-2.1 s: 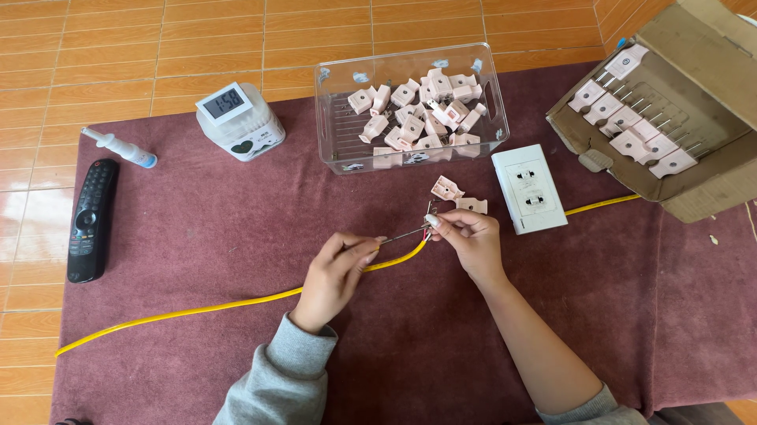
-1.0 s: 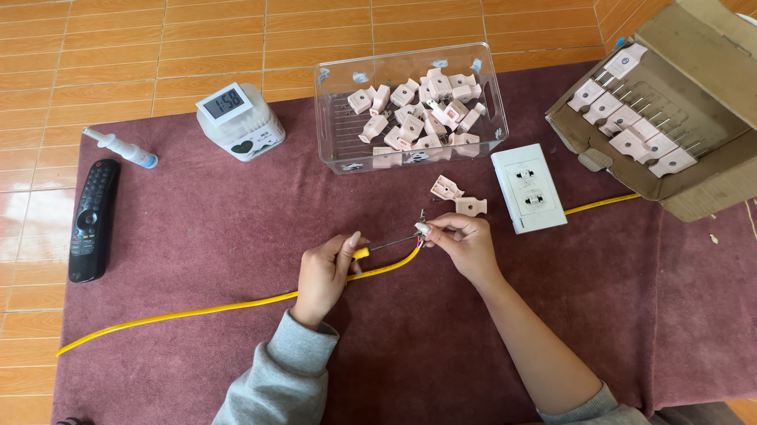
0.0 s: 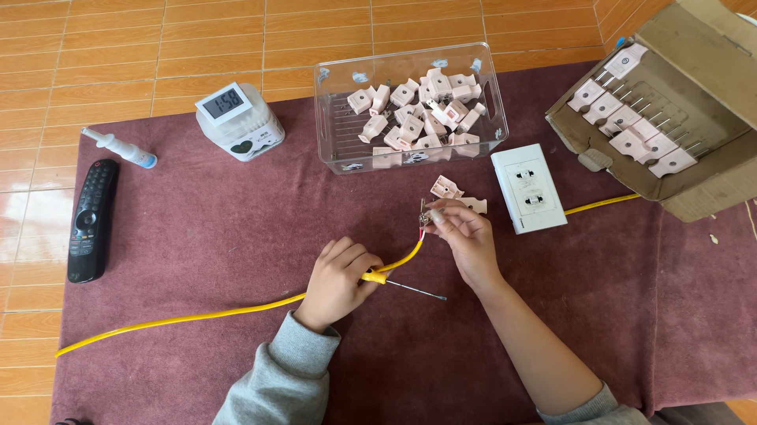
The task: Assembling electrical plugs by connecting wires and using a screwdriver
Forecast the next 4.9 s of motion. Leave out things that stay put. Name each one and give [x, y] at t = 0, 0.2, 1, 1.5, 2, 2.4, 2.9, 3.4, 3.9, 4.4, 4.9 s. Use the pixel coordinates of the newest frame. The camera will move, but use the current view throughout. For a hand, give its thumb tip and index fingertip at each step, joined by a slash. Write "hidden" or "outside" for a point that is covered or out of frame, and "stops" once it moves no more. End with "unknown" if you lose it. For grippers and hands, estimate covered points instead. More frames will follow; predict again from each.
yellow-handled screwdriver: [392, 282] [394, 288] [371, 244] [373, 244] [374, 243] [374, 244] [389, 267] [390, 279] [381, 270] [386, 282] [388, 282]
yellow electrical cable: [245, 311] [245, 309] [244, 308] [245, 308] [245, 308] [245, 309] [245, 308] [245, 307] [245, 309] [236, 291] [236, 291]
metal plug prong: [423, 215] [425, 219] [422, 235] [422, 236] [423, 235] [422, 235] [420, 231] [425, 224] [433, 231] [402, 247] [400, 256]
metal plug prong: [423, 209] [426, 213] [426, 230] [427, 230] [427, 231] [426, 231] [424, 227] [426, 221] [428, 238] hidden hidden
left hand: [381, 269]/[378, 267] [384, 270]/[380, 269] [366, 249]/[366, 239] [364, 251]/[370, 244] [367, 250]/[368, 230] [366, 249]/[366, 229] [385, 278]/[374, 259] [379, 269]/[379, 266] [368, 267]/[370, 254] [380, 262]/[399, 250] [385, 271]/[394, 261]
right hand: [434, 216]/[430, 214] [442, 211]/[434, 209] [429, 226]/[429, 219] [431, 226]/[430, 221] [430, 226]/[430, 220] [428, 227]/[429, 221] [429, 224]/[428, 217] [431, 220]/[430, 214] [446, 206]/[437, 215] [408, 245]/[406, 227] [402, 255]/[398, 228]

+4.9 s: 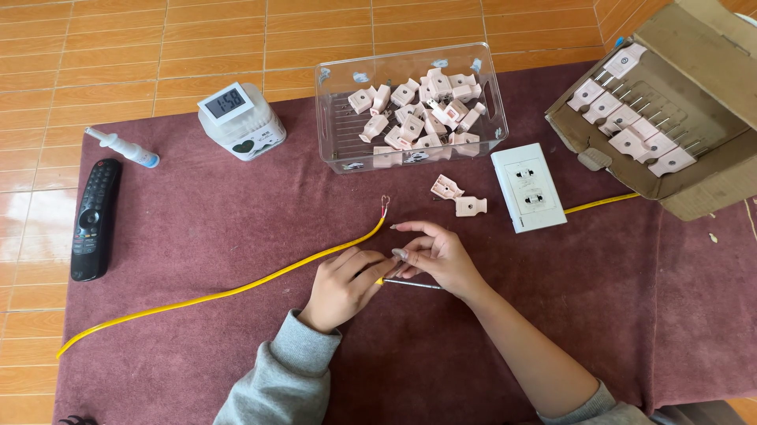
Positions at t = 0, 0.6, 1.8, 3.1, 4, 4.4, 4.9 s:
yellow-handled screwdriver: [388, 281] [390, 278] [374, 251] [383, 255] [389, 254] [389, 252] [390, 246]
pink plug housing half (base): [471, 207] hidden [400, 263] [400, 266] [436, 222] stops
metal plug prong: [400, 255] [397, 267] [391, 262] [395, 265] [430, 215] stops
left hand: [385, 270]/[395, 261] [387, 267]/[390, 268] [382, 259]/[382, 257] [388, 265]/[386, 259] [380, 263]/[382, 254] [372, 260]/[378, 253] [385, 259]/[394, 249]
right hand: [402, 254]/[398, 228] [436, 212]/[448, 185] [398, 270]/[390, 261] [400, 277]/[390, 264] [434, 229]/[432, 211] stops

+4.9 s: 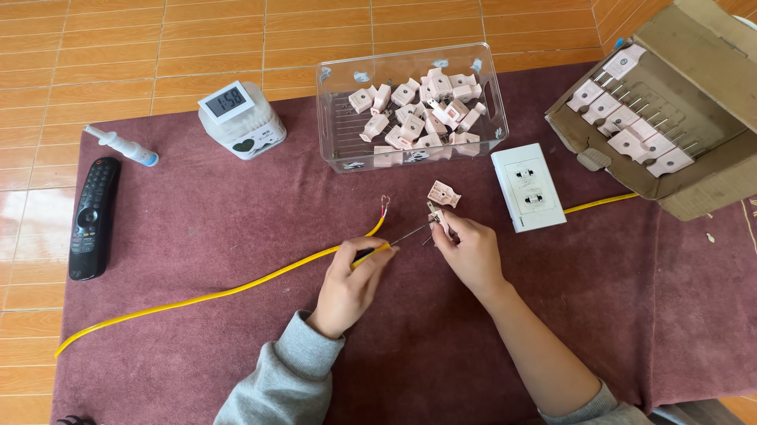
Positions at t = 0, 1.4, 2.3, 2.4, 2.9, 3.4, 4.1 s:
yellow-handled screwdriver: [390, 244] [387, 236] [377, 233] stops
pink plug housing half (base): [440, 221] [442, 216] [422, 242] [420, 244] [418, 247] [409, 247] [406, 262]
metal plug prong: [433, 214] [442, 209] [421, 230] [419, 231] [419, 235] [405, 237] [396, 250]
metal plug prong: [427, 241] [427, 241] [400, 261] [399, 262] [396, 266] [389, 251] [394, 260]
left hand: [385, 258]/[395, 248] [381, 246]/[383, 241] [398, 266]/[397, 259] [399, 269]/[397, 263] [390, 263]/[393, 261] [379, 253]/[383, 251] [388, 260]/[390, 262]
right hand: [435, 223]/[437, 211] [438, 218]/[439, 209] [416, 240]/[408, 244] [417, 244]/[408, 247] [416, 248]/[406, 250] [410, 247]/[403, 246] [405, 257]/[400, 264]

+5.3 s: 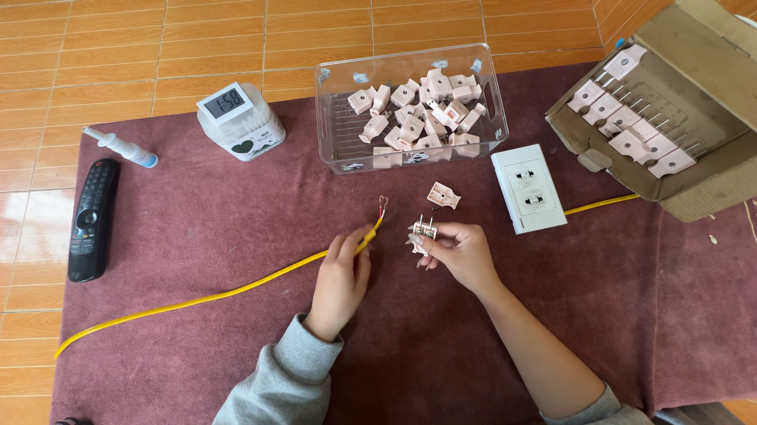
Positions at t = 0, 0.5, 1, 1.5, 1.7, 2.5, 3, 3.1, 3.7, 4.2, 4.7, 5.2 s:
yellow-handled screwdriver: [374, 234] [390, 257] [390, 250] [389, 247] [391, 246] [390, 247] [389, 247] [389, 247] [383, 245] [382, 246] [383, 245] [393, 236]
pink plug housing half (base): [423, 236] [433, 225] [438, 222] [437, 222] [438, 222] [438, 220] [437, 221] [438, 221] [452, 208] [445, 213] [446, 216] [415, 245]
pink plug housing half (cover): [444, 196] [444, 196] [444, 196] [444, 196] [444, 196] [444, 196] [444, 196] [444, 196] [440, 194] [432, 199] [423, 202] [391, 248]
metal plug prong: [429, 226] [439, 218] [442, 218] [440, 218] [442, 217] [442, 217] [441, 218] [441, 217] [467, 201] [459, 205] [461, 207] [424, 228]
metal plug prong: [420, 224] [428, 217] [433, 216] [432, 217] [433, 215] [434, 214] [432, 215] [432, 215] [461, 194] [453, 198] [454, 200] [416, 225]
left hand: [364, 256]/[371, 229] [382, 270]/[382, 257] [380, 262]/[394, 256] [376, 257]/[375, 236] [384, 257]/[392, 244] [385, 258]/[389, 239] [383, 255]/[385, 235] [384, 256]/[390, 242] [377, 253]/[377, 246] [378, 256]/[379, 245] [379, 257]/[380, 242] [396, 264]/[390, 233]
right hand: [420, 242]/[421, 227] [429, 231]/[434, 218] [435, 229]/[438, 213] [434, 230]/[437, 212] [436, 228]/[440, 212] [436, 226]/[440, 209] [434, 226]/[438, 211] [432, 227]/[437, 212] [444, 206]/[447, 199] [439, 210]/[441, 204] [442, 213]/[439, 208] [414, 239]/[405, 244]

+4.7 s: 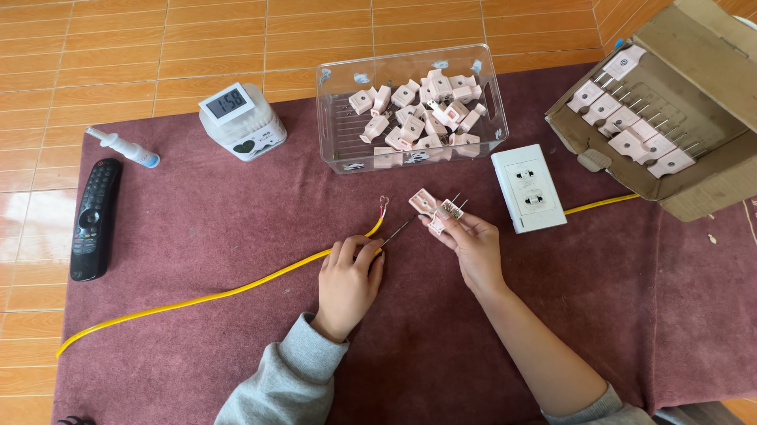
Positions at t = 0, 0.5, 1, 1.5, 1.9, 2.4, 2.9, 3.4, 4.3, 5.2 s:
yellow-handled screwdriver: [383, 244] [393, 235] [393, 235] [393, 235] [393, 235] [393, 235] [393, 235] [393, 235] [382, 240] [361, 228]
pink plug housing half (base): [446, 216] [415, 245] [415, 247] [418, 238] [409, 242] [409, 247] [404, 253] [407, 300] [431, 213] [430, 212]
pink plug housing half (cover): [423, 202] [391, 247] [392, 261] [398, 263] [400, 261] [403, 249] [403, 253] [408, 298] [431, 213] [430, 212]
metal plug prong: [461, 207] [424, 227] [423, 229] [429, 222] [414, 226] [409, 230] [402, 251] [393, 276] [424, 200] [427, 195]
metal plug prong: [454, 199] [416, 225] [414, 226] [418, 219] [405, 226] [400, 230] [394, 253] [388, 281] [417, 204] [418, 198]
left hand: [379, 256]/[380, 242] [396, 264]/[390, 232] [395, 266]/[390, 240] [401, 273]/[395, 245] [401, 273]/[396, 243] [401, 270]/[401, 244] [406, 273]/[408, 251] [396, 303]/[402, 266] [369, 264]/[382, 238] [362, 247]/[353, 216]
right hand: [442, 213]/[439, 208] [414, 239]/[405, 244] [417, 246]/[405, 250] [417, 238]/[412, 233] [411, 246]/[403, 238] [400, 269]/[399, 240] [403, 264]/[400, 244] [413, 303]/[411, 311] [434, 220]/[435, 216] [437, 222]/[437, 207]

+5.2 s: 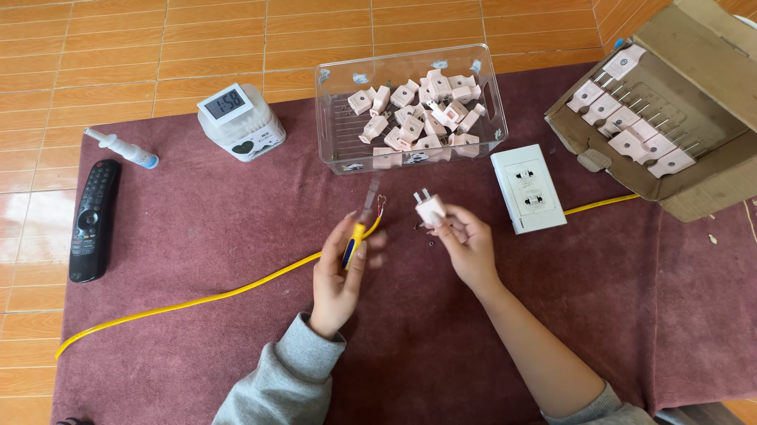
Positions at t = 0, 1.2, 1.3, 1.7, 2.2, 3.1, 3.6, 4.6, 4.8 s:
yellow-handled screwdriver: [361, 226] [381, 247] [382, 245] [371, 243] [380, 247] [379, 246] [390, 251] [367, 239] [362, 237]
pink plug housing half (base): [431, 211] [448, 203] [447, 203] [433, 215] [427, 217] [428, 217] [449, 204] [424, 227] [428, 224]
pink plug housing half (cover): [431, 211] [448, 202] [447, 202] [433, 214] [427, 216] [428, 216] [449, 204] [425, 227] [429, 224]
metal plug prong: [427, 194] [454, 184] [453, 184] [436, 195] [429, 198] [430, 199] [455, 185] [424, 206] [430, 204]
metal plug prong: [418, 197] [445, 184] [444, 184] [427, 195] [420, 199] [421, 199] [445, 185] [417, 207] [421, 204]
left hand: [362, 246]/[353, 215] [380, 254]/[378, 241] [382, 255]/[379, 240] [365, 256]/[365, 240] [372, 262]/[373, 244] [370, 256]/[373, 240] [381, 253]/[387, 244] [351, 243]/[360, 233] [344, 240]/[352, 232]
right hand: [437, 221]/[437, 206] [441, 210]/[445, 204] [440, 211]/[444, 205] [429, 223]/[431, 214] [428, 228]/[427, 220] [427, 227]/[427, 219] [446, 208]/[446, 207] [430, 230]/[421, 230] [432, 227]/[424, 226]

